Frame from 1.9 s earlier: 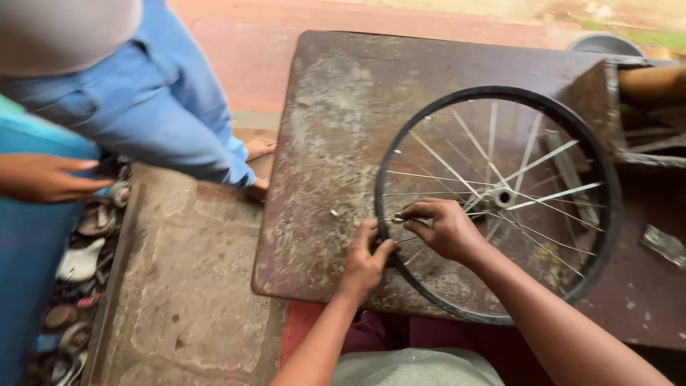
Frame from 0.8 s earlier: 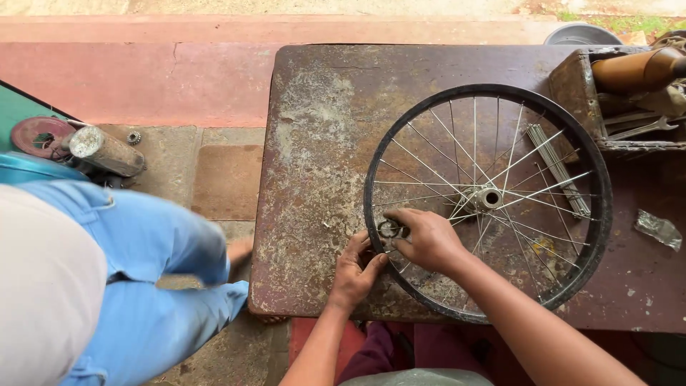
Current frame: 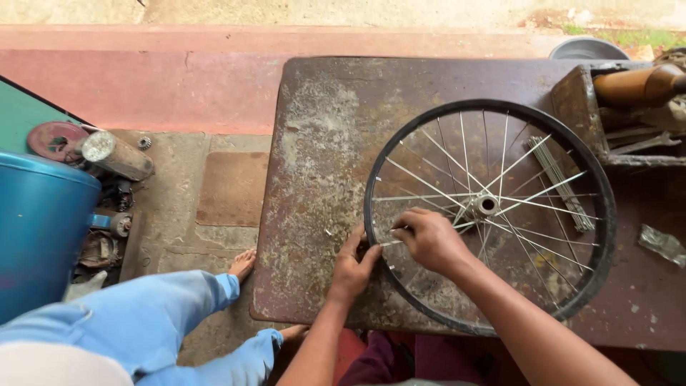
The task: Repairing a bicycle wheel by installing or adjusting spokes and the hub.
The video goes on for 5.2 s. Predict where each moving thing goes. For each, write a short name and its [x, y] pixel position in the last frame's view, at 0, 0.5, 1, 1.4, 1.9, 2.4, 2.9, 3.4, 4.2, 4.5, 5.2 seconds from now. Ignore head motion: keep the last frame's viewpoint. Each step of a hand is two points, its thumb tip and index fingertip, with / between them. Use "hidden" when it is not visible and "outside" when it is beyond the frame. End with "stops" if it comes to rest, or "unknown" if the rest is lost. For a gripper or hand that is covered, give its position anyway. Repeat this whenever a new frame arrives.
black-rimmed spoked bicycle wheel: [487, 208] [492, 214] [490, 214] [494, 213] [496, 214] [498, 217] stops
small round metal spoke wrench: [399, 229] [384, 209] [383, 201] [384, 202] [388, 203] [389, 205] [388, 203] [388, 206] stops
left hand: [379, 249]/[368, 220] [376, 235]/[370, 210] [374, 228]/[367, 204] [379, 228]/[374, 202] [380, 229]/[375, 203] [380, 229]/[376, 204] [380, 231]/[375, 206] [380, 230]/[375, 203] [379, 233]/[375, 209] stops
right hand: [395, 233]/[397, 227] [389, 208]/[388, 202] [389, 204]/[388, 198] [392, 204]/[391, 201] [391, 212]/[387, 196] [392, 214]/[392, 198] [390, 212]/[392, 202] [389, 217]/[391, 204] [399, 216]/[389, 196] [390, 220]/[391, 191] [399, 215]/[391, 205]

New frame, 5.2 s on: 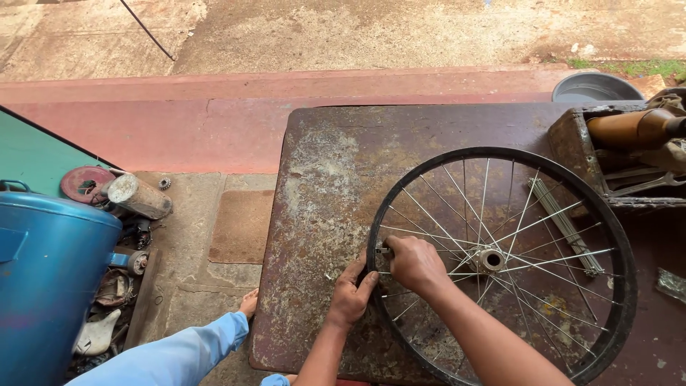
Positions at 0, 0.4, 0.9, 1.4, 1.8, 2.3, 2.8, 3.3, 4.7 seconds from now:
black-rimmed spoked bicycle wheel: [492, 261] [491, 262] [490, 263] [492, 265] [492, 266] [492, 266] [494, 265] [495, 270] [478, 270]
right hand: [395, 254]/[388, 243] [387, 258]/[385, 237] [391, 256]/[385, 247] [389, 260]/[387, 240] [389, 258]/[390, 239] [385, 254]/[382, 235] [390, 262]/[391, 249] [387, 260]/[389, 239] [378, 267]/[376, 243]

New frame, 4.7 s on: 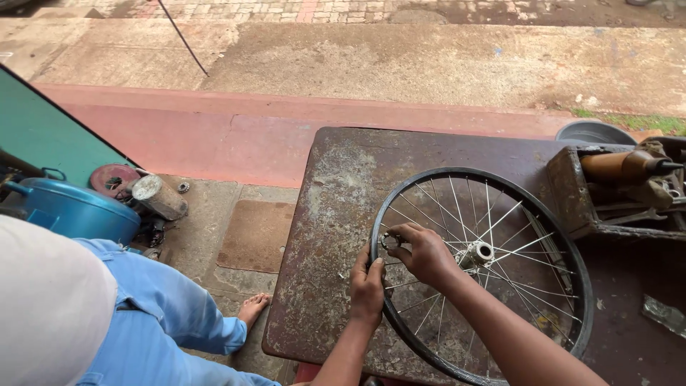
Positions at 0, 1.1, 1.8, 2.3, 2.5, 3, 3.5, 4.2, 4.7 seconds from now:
black-rimmed spoked bicycle wheel: [479, 261] [489, 245] [485, 246] [475, 234] stops
small round metal spoke wrench: [390, 241] [407, 274] [396, 268] [395, 273] [397, 276] [400, 273] [393, 246] [385, 252] [384, 253]
left hand: [380, 260]/[381, 241] [397, 282]/[390, 269] [395, 287]/[385, 270] [389, 286]/[382, 271] [383, 278]/[374, 262] stops
right hand: [391, 252]/[390, 232] [410, 271]/[413, 267] [397, 264]/[395, 261] [400, 274]/[388, 253] [400, 281]/[393, 264] [406, 283]/[392, 263] [401, 251]/[401, 247] [394, 259]/[388, 251] [390, 260]/[384, 249]

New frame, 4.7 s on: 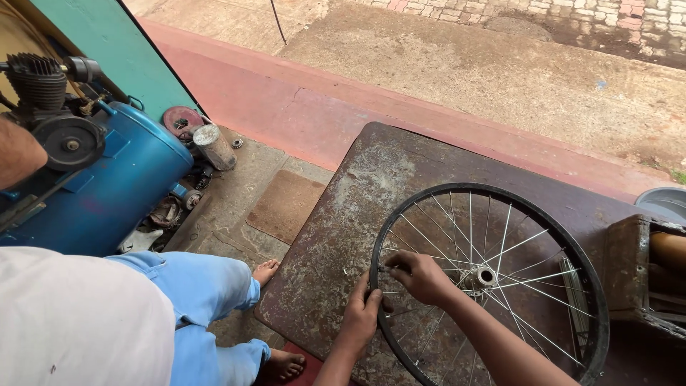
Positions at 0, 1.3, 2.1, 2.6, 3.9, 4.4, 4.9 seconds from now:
black-rimmed spoked bicycle wheel: [486, 280] [494, 271] [497, 274] [497, 273] [496, 273] [493, 263] [499, 268]
small round metal spoke wrench: [386, 268] [398, 246] [403, 251] [400, 248] [397, 250] [407, 260] [399, 249]
left hand: [377, 291]/[373, 268] [384, 267]/[383, 249] [386, 270]/[383, 249] [386, 268]/[383, 246] [385, 268]/[381, 247] [385, 261]/[380, 246] [391, 272]/[387, 247]
right hand: [390, 277]/[387, 263] [408, 256]/[404, 249] [409, 256]/[406, 236] [407, 251]/[405, 240] [401, 255]/[401, 239] [410, 259]/[410, 256] [401, 252]/[401, 245]

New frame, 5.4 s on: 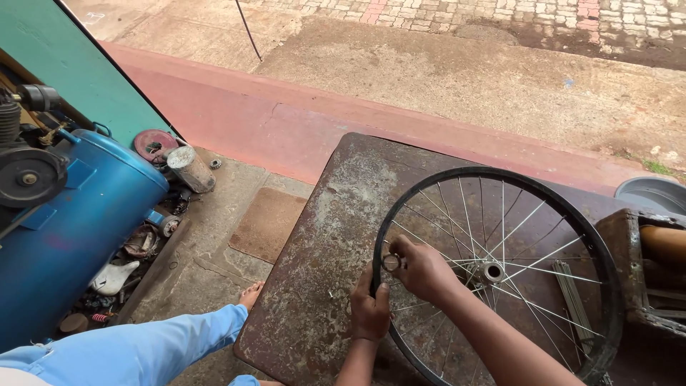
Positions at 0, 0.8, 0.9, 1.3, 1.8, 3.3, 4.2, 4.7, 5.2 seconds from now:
right hand: [394, 268]/[395, 251] [397, 279]/[393, 253] [393, 278]/[392, 258] [393, 277]/[391, 249] [395, 276]/[393, 252] [395, 270]/[399, 247] [395, 285]/[389, 259] [403, 262]/[402, 254] [394, 261]/[392, 254]

